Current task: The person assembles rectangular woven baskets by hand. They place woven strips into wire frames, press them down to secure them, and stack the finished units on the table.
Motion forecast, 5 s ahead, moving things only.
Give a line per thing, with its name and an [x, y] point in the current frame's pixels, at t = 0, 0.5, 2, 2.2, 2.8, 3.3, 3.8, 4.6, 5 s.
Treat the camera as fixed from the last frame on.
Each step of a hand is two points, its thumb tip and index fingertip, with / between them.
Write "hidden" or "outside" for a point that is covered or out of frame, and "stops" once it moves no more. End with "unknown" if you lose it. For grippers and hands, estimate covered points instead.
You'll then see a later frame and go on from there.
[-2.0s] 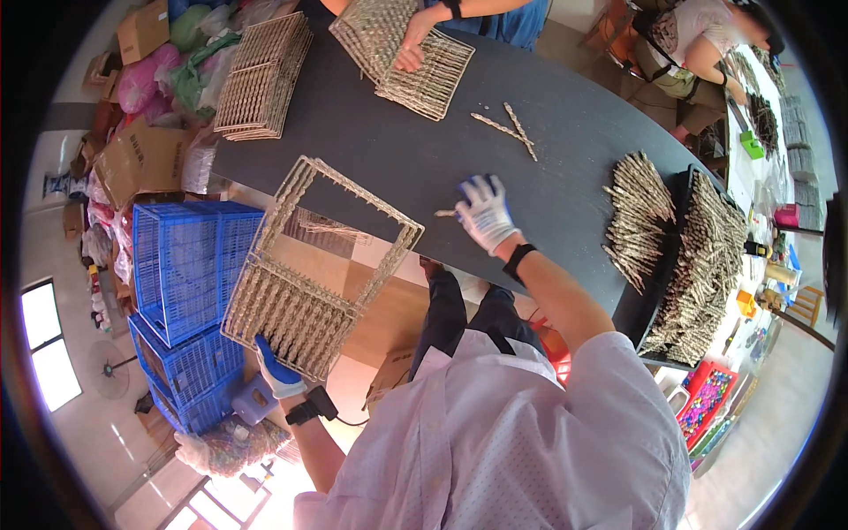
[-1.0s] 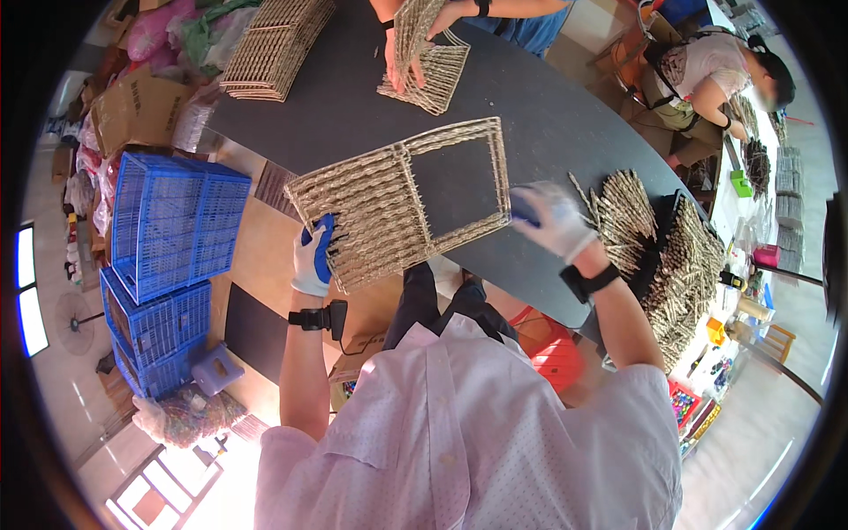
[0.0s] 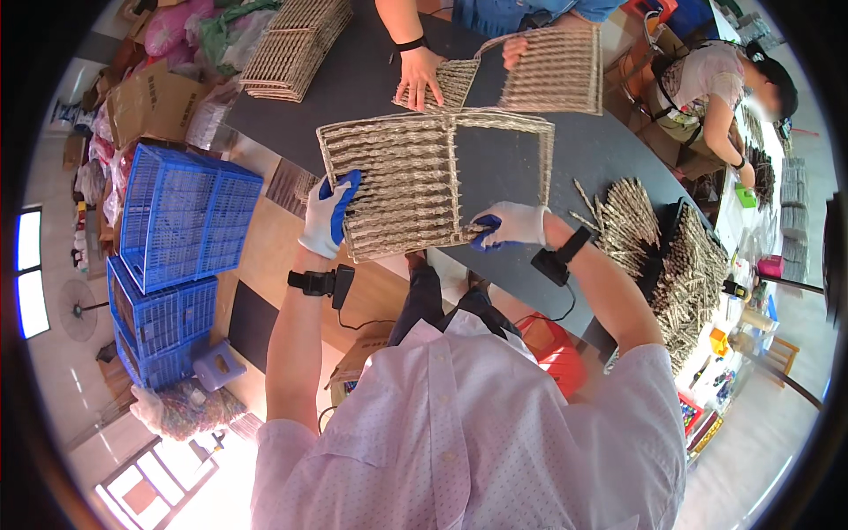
rectangular wire frame with woven strips: [440, 180] [437, 168] [415, 204] [438, 193] [451, 206] [434, 178] [424, 164] [387, 204] [392, 210]
short woven straw strip: hidden hidden hidden hidden [485, 143] [472, 132] [481, 141] [579, 265] [581, 292]
left hand: [347, 181]/[352, 166] [345, 176]/[351, 161] [336, 208]/[342, 199] [358, 206]/[360, 192] [360, 209]/[367, 198] [371, 226]/[360, 209] [369, 227]/[354, 208] [302, 229]/[299, 209] [315, 230]/[309, 213]
right hand: [483, 243]/[473, 226] [482, 230]/[480, 204] [613, 209]/[632, 194] [530, 146]/[503, 155] [507, 137]/[486, 120] [486, 114]/[473, 116] [486, 109]/[487, 127] [593, 242]/[590, 252] [604, 281]/[582, 282]

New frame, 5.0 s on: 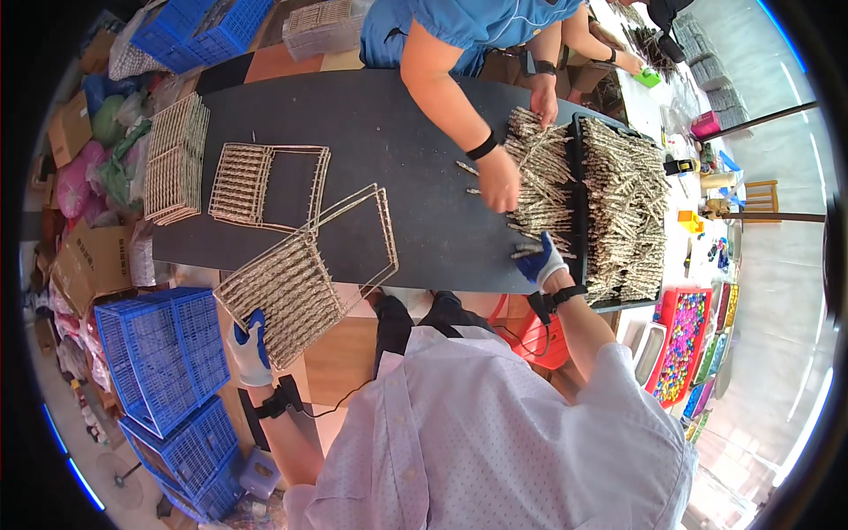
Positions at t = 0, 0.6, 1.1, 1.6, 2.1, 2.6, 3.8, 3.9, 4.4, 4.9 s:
rectangular wire frame with woven strips: [310, 272] [299, 272] [301, 261] [362, 265] [376, 267] [394, 257] [398, 253] [395, 252] [392, 255] [388, 253]
left hand: [255, 320]/[246, 308] [261, 294]/[247, 273] [304, 230]/[298, 205] [348, 246]/[340, 245] [366, 259]/[356, 249] [416, 240]/[381, 219] [408, 234]/[386, 220] [408, 234]/[384, 219] [408, 253]/[379, 256] [396, 244]/[393, 242]
right hand: [543, 231]/[523, 242] [404, 231]/[399, 190] [352, 236]/[343, 222] [435, 260]/[427, 256] [433, 216]/[439, 208] [452, 210]/[456, 206] [450, 204]/[459, 193] [433, 204]/[437, 179] [406, 244]/[396, 219] [409, 243]/[399, 214]

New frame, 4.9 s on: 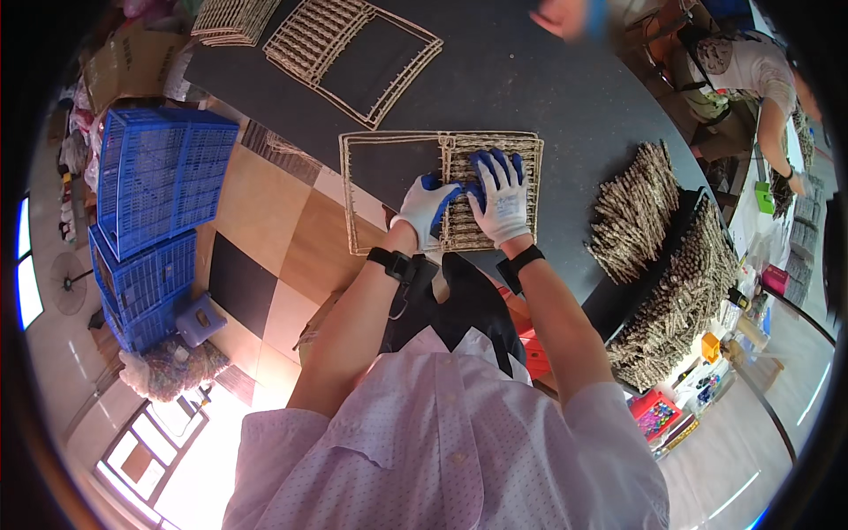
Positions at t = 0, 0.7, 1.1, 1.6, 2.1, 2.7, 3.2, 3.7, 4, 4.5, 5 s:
rectangular wire frame with woven strips: [443, 189] [442, 185] [441, 183] [436, 186] [435, 179] [436, 178] [438, 174] [437, 176] [435, 174] [446, 177] [446, 182]
bunch of woven straw strips: hidden hidden hidden hidden hidden hidden hidden [484, 174] [481, 169] [462, 158] [464, 152]
left hand: [458, 186]/[454, 180] [456, 184]/[440, 179] [444, 194]/[447, 181] [452, 212]/[431, 188] [445, 193]/[431, 183] [452, 221]/[430, 166] [453, 210]/[432, 164] [457, 202]/[442, 163] [457, 201]/[441, 163] [472, 212]/[470, 169] [473, 218]/[476, 181]

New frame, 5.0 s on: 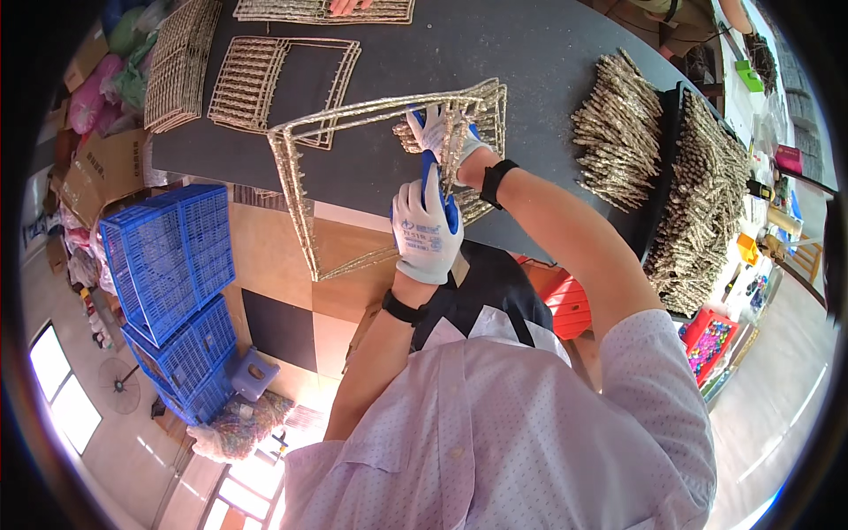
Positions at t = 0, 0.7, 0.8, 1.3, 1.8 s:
rectangular wire frame with woven strips: [404, 172] [387, 156] [386, 155] [394, 134] [397, 128]
bunch of woven straw strips: [421, 135] [422, 133] [422, 132] [423, 121] [443, 103]
left hand: [447, 197]/[431, 160] [404, 177]/[377, 151] [406, 176]/[381, 151] [407, 164]/[388, 143] [415, 145]/[395, 130]
right hand: [435, 138]/[413, 112] [428, 153]/[410, 106] [430, 153]/[410, 106] [435, 144]/[420, 94] [447, 129]/[442, 78]

